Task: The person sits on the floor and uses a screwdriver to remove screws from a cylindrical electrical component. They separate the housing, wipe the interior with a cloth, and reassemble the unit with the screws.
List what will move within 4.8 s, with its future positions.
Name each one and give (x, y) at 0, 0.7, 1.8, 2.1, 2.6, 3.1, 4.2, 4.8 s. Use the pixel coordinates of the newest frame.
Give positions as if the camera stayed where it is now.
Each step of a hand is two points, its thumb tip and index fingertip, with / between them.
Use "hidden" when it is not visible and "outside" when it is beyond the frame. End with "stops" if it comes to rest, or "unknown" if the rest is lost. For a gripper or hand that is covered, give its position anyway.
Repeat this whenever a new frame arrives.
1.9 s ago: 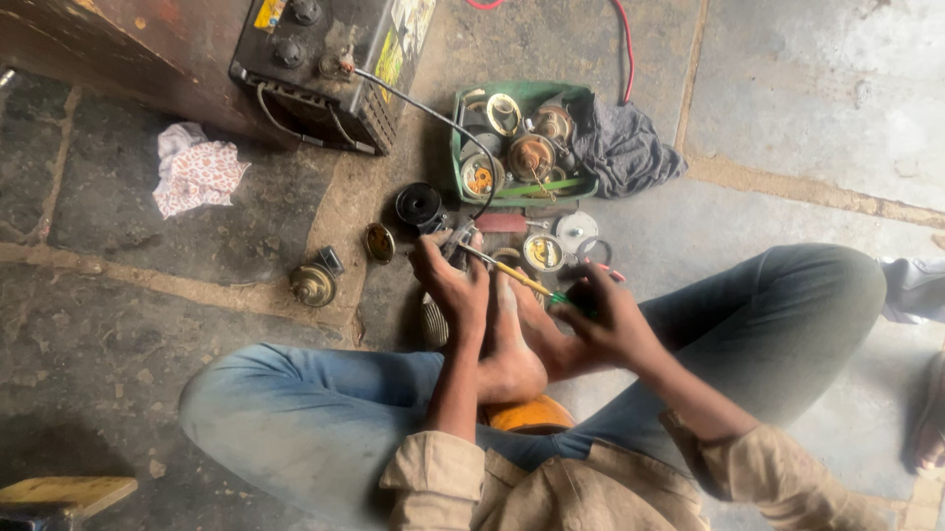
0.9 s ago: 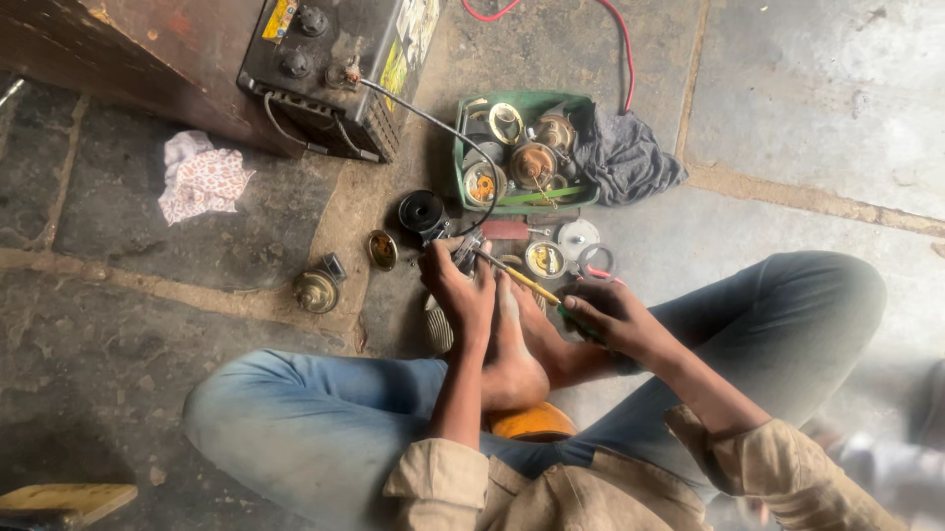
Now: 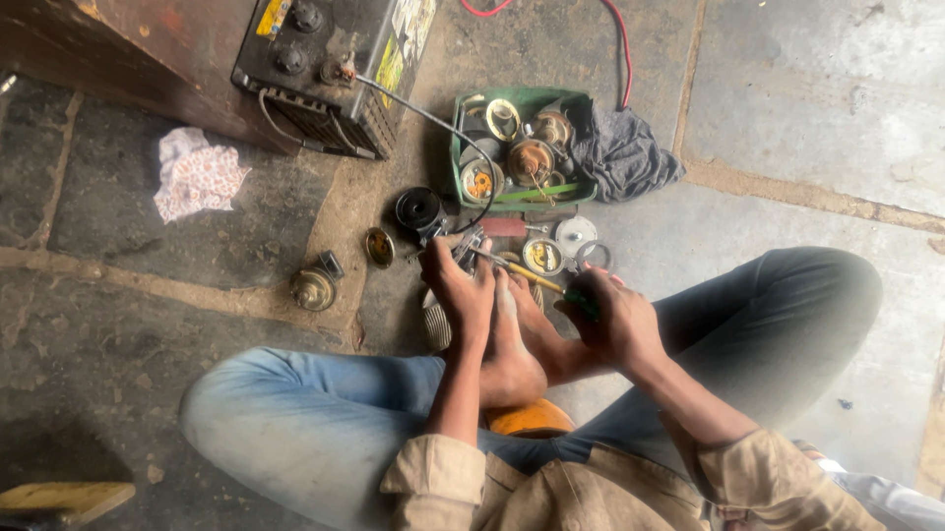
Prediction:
green-handled screwdriver: (537, 280) (536, 280) (538, 281) (552, 309) (554, 312) (554, 323) (582, 350) (595, 359)
round metal horn component: (465, 251) (465, 250) (474, 249) (481, 251) (488, 251) (494, 255) (531, 277) (543, 282)
left hand: (491, 245)/(458, 239) (488, 247)/(462, 240) (498, 247)/(473, 242) (506, 246)/(479, 242) (512, 247)/(480, 242) (518, 250)/(493, 243) (549, 278)/(533, 268) (563, 288)/(545, 276)
right hand: (569, 304)/(580, 287) (559, 305)/(572, 289) (549, 294)/(554, 286) (542, 299)/(534, 317) (549, 295)/(539, 316) (542, 313)/(536, 320) (562, 338)/(576, 333) (572, 341)/(575, 340)

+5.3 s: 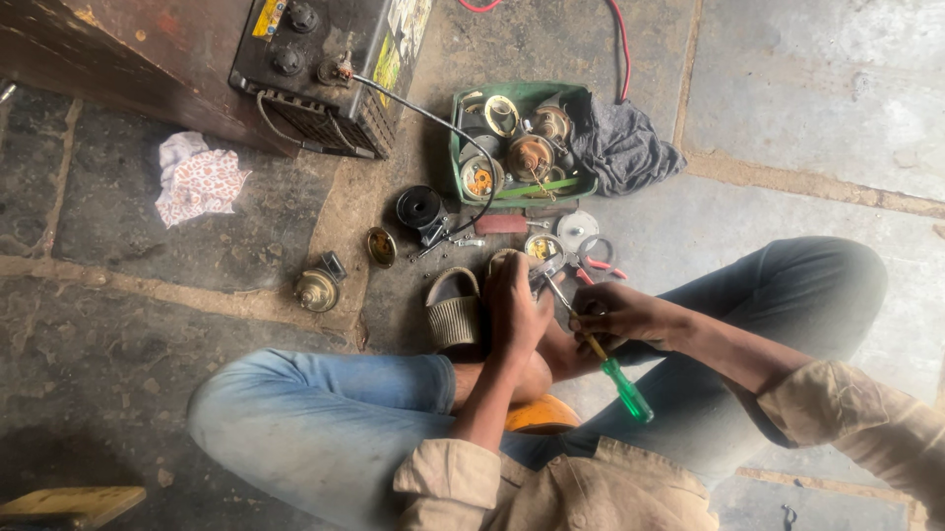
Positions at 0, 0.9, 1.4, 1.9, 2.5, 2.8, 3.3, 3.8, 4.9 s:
green-handled screwdriver: (596, 348) (592, 339) (592, 341) (588, 343) (586, 277) (579, 284) (578, 299) (561, 343) (536, 286)
round metal horn component: (533, 274) (529, 272) (532, 271) (531, 270) (523, 250) (525, 246) (520, 246) (486, 243) (470, 242)
left hand: (561, 277)/(537, 267) (553, 274)/(530, 266) (551, 274)/(532, 264) (549, 269)/(530, 260) (536, 265)/(494, 223) (533, 257)/(503, 232) (530, 252)/(507, 233) (495, 243)/(472, 228) (493, 242)/(461, 225)
right hand: (577, 324)/(572, 323) (567, 313)/(557, 312) (565, 312)/(559, 317) (555, 315)/(566, 310) (550, 247)/(539, 236) (557, 237)/(549, 244) (554, 248)/(543, 271) (553, 355)/(553, 363) (553, 315)/(556, 297)

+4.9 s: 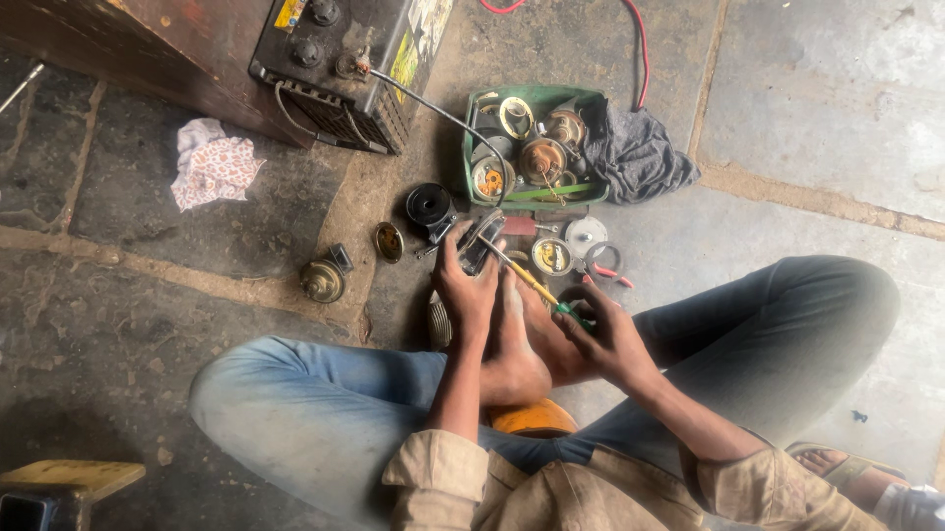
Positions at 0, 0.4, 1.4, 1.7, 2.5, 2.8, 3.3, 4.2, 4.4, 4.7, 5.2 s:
green-handled screwdriver: (542, 291) (543, 293) (542, 288) (541, 287) (551, 274) (556, 274) (553, 274) (557, 280) (560, 279) (555, 278) (551, 280)
right hand: (557, 321)/(561, 303) (571, 306)/(560, 321) (575, 295)/(575, 315) (573, 294)/(574, 314) (580, 297)/(581, 282) (589, 298)/(588, 286) (583, 306)/(586, 290) (577, 307)/(574, 285) (585, 307)/(581, 286) (581, 305)/(580, 293) (577, 300)/(576, 291)

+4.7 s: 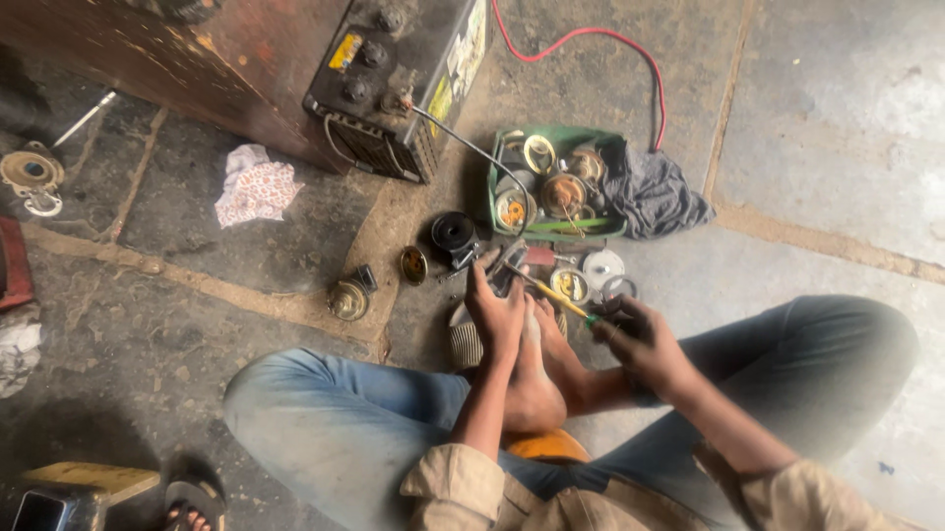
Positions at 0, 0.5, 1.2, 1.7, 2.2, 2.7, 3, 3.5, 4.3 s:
right hand: (596, 332)/(595, 321) (593, 327)/(592, 319) (590, 324)/(593, 310) (581, 324)/(587, 315) (583, 312)/(583, 323) (581, 316)/(587, 309) (581, 313)/(580, 309) (580, 316)/(576, 317) (582, 311)/(576, 307)

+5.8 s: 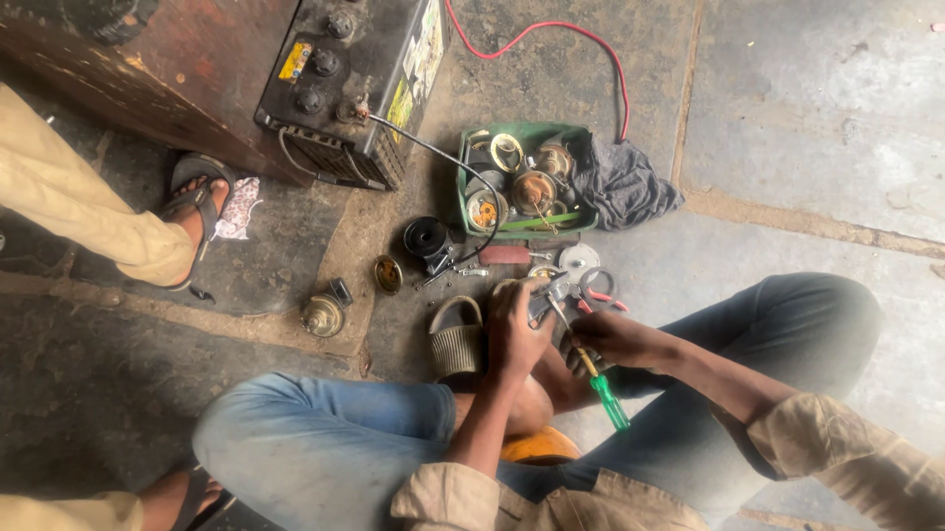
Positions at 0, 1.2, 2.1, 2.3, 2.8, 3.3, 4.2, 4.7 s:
green-handled screwdriver: (588, 361) (596, 361) (606, 366) (607, 365) (613, 361) outside (600, 313) (614, 309)
round metal horn component: (540, 301) (544, 300) (544, 303) (544, 305) (543, 303) (512, 284) (550, 300) (556, 296)
left hand: (555, 309)/(543, 283) (557, 307)/(540, 284) (559, 308)/(539, 285) (559, 313)/(541, 290) (561, 307)/(540, 286) (530, 284)/(501, 274) (572, 315)/(547, 266) (566, 310)/(538, 287)
right hand: (574, 341)/(568, 352) (580, 338)/(576, 347) (578, 341)/(584, 333) (576, 342)/(574, 348) (577, 335)/(581, 324) (571, 521)/(542, 498) (571, 290)/(582, 292) (598, 273)/(587, 277)

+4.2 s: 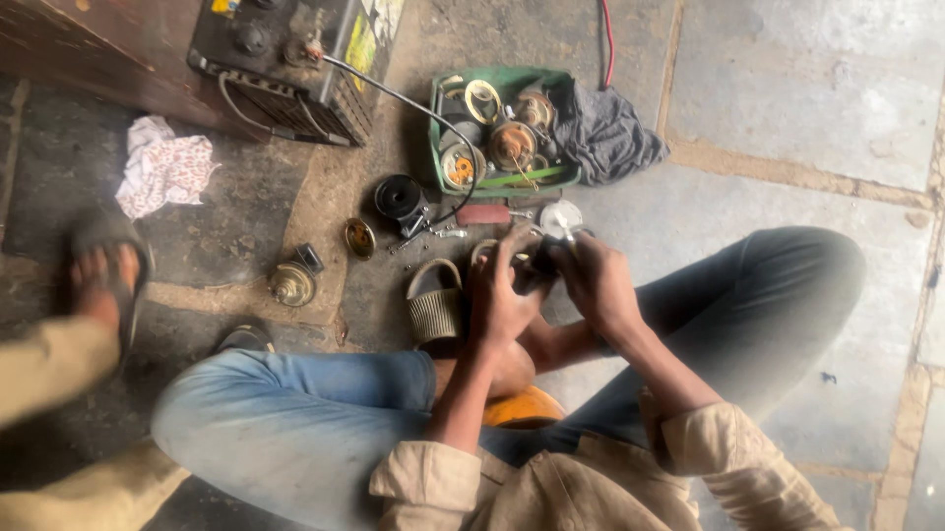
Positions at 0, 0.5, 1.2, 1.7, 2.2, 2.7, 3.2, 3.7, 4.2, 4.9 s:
green-handled screwdriver: (583, 273) (597, 268) (562, 298) (555, 284) (555, 281) (552, 277) (558, 271) (554, 275) stops
round metal horn component: (532, 261) (537, 256) (501, 249) (494, 249) (494, 250) (493, 251) (493, 249) (483, 250) stops
left hand: (554, 276)/(528, 225) (548, 270)/(519, 247) (506, 252)/(487, 242) (504, 250)/(482, 232) (501, 251)/(483, 238) (499, 250)/(480, 241) (495, 254)/(475, 242) (487, 250)/(464, 240) stops
right hand: (554, 250)/(565, 251) (581, 231)/(570, 235) (581, 334)/(568, 317) (580, 312)/(572, 289) (580, 307)/(571, 288) (581, 302)/(569, 286) (582, 297)/(581, 276) (579, 302)/(575, 272) (575, 284)/(563, 270) (579, 284)/(575, 265)

